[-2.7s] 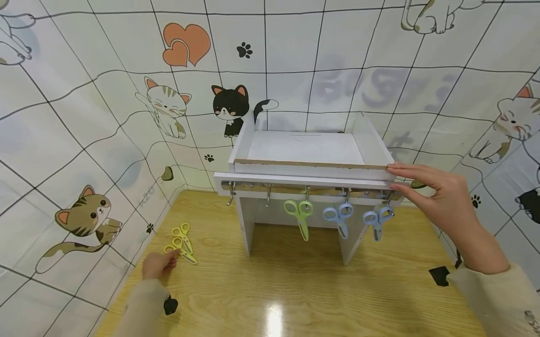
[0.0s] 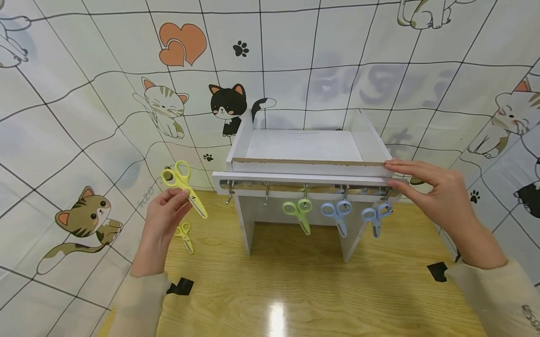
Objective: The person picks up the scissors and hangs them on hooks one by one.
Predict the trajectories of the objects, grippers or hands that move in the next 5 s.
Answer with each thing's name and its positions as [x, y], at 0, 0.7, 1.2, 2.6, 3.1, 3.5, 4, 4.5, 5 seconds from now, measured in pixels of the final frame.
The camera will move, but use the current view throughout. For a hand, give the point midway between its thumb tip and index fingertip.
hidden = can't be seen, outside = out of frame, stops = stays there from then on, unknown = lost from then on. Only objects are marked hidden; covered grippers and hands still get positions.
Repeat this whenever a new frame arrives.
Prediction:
yellow scissors: [183, 185] [232, 205] [255, 217] [263, 211] stops
left hand: [188, 192] [234, 213] [258, 225] [247, 232] [222, 227] [196, 216] [178, 228] [185, 243] [191, 247]

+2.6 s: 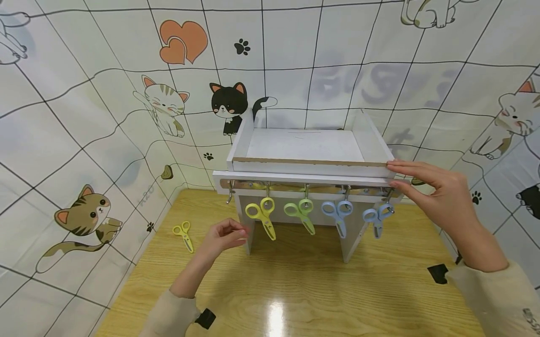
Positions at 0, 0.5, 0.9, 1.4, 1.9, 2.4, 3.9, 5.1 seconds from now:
yellow scissors: [184, 234] [184, 234] [184, 234] [184, 234] [184, 234] [184, 231] [183, 205] [218, 207]
left hand: [248, 232] [222, 227] [196, 215] [178, 227] [185, 242] [191, 247] [193, 217] [224, 231]

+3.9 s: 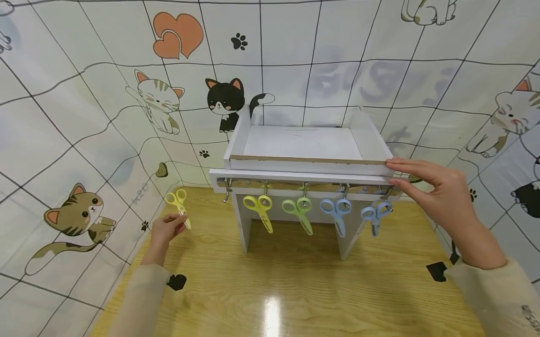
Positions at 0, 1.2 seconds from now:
yellow scissors: [180, 206] [220, 213]
left hand: [188, 216] [221, 230]

